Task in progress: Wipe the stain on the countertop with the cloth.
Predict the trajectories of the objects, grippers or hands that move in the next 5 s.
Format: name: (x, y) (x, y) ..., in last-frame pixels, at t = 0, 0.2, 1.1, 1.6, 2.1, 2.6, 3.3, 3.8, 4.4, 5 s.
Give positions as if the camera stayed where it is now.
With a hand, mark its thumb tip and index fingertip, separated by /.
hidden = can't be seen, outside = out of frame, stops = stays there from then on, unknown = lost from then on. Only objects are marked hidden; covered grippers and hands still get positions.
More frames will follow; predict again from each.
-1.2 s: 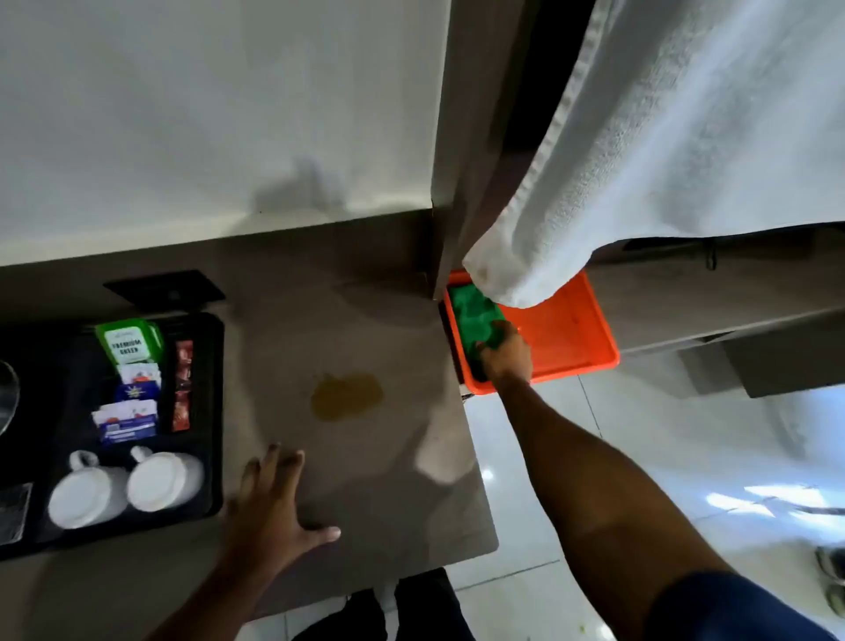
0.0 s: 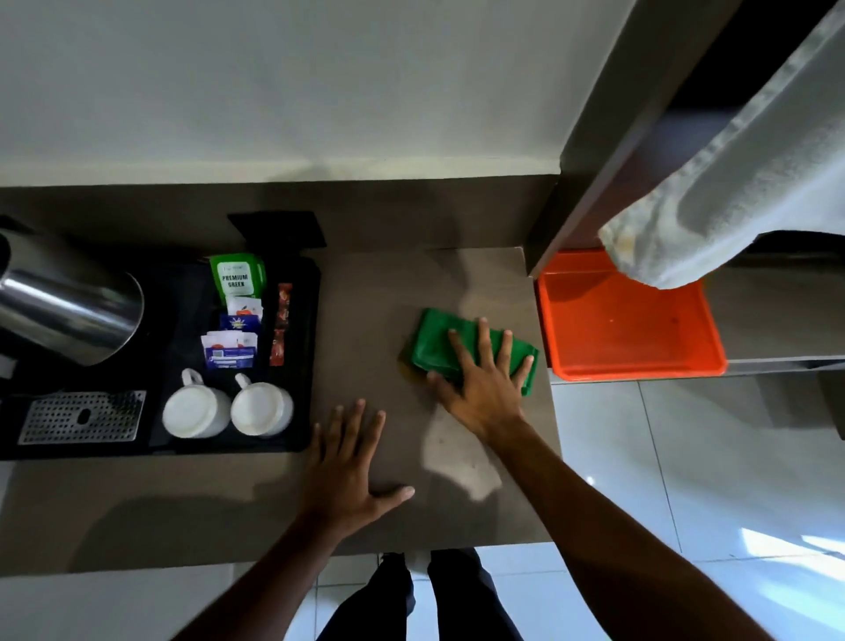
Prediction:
green cloth: (473, 350) (470, 350) (412, 323) (459, 334) (479, 414) (472, 447) (503, 441) (485, 412) (480, 460) (466, 452)
left hand: (411, 491)/(379, 415) (397, 473)/(378, 413) (383, 498)/(363, 432) (369, 508)/(348, 445) (361, 525)/(320, 459) (356, 524)/(320, 460) (360, 542)/(319, 464) (366, 532)/(331, 457) (379, 496)/(353, 437) (384, 388)/(378, 351)
right hand: (433, 373)/(452, 332) (435, 349)/(447, 319) (392, 339)/(388, 308) (438, 350)/(432, 319) (452, 432)/(453, 388) (446, 462)/(445, 421) (470, 446)/(480, 408) (455, 421)/(462, 385) (454, 477)/(460, 435) (435, 476)/(444, 431)

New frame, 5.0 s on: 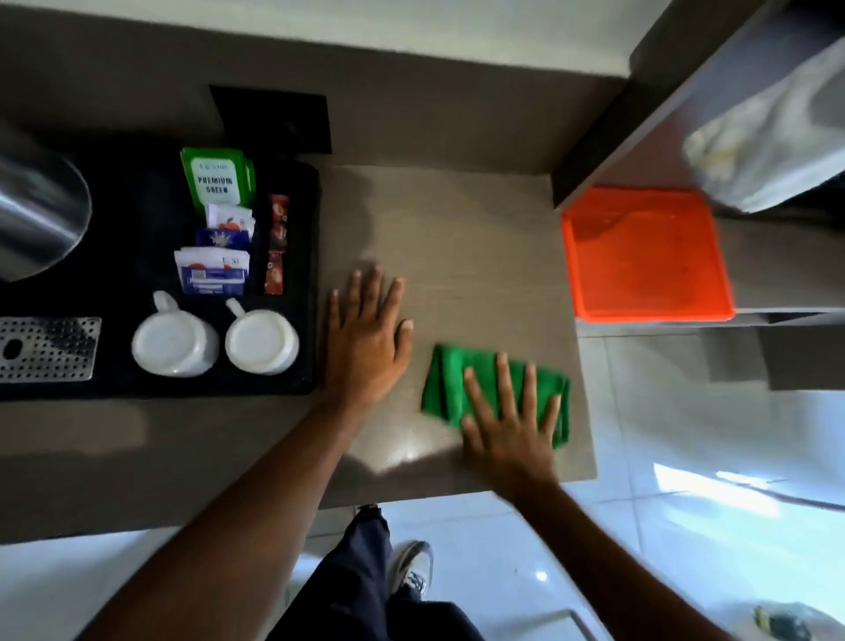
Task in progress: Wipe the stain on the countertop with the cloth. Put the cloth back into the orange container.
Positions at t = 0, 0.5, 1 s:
green cloth: (496, 393) (496, 430) (627, 270)
left hand: (403, 324)/(395, 282) (449, 316)/(440, 267) (549, 258)/(511, 215)
right hand: (464, 418)/(470, 371) (501, 412)/(489, 383) (652, 258)/(649, 257)

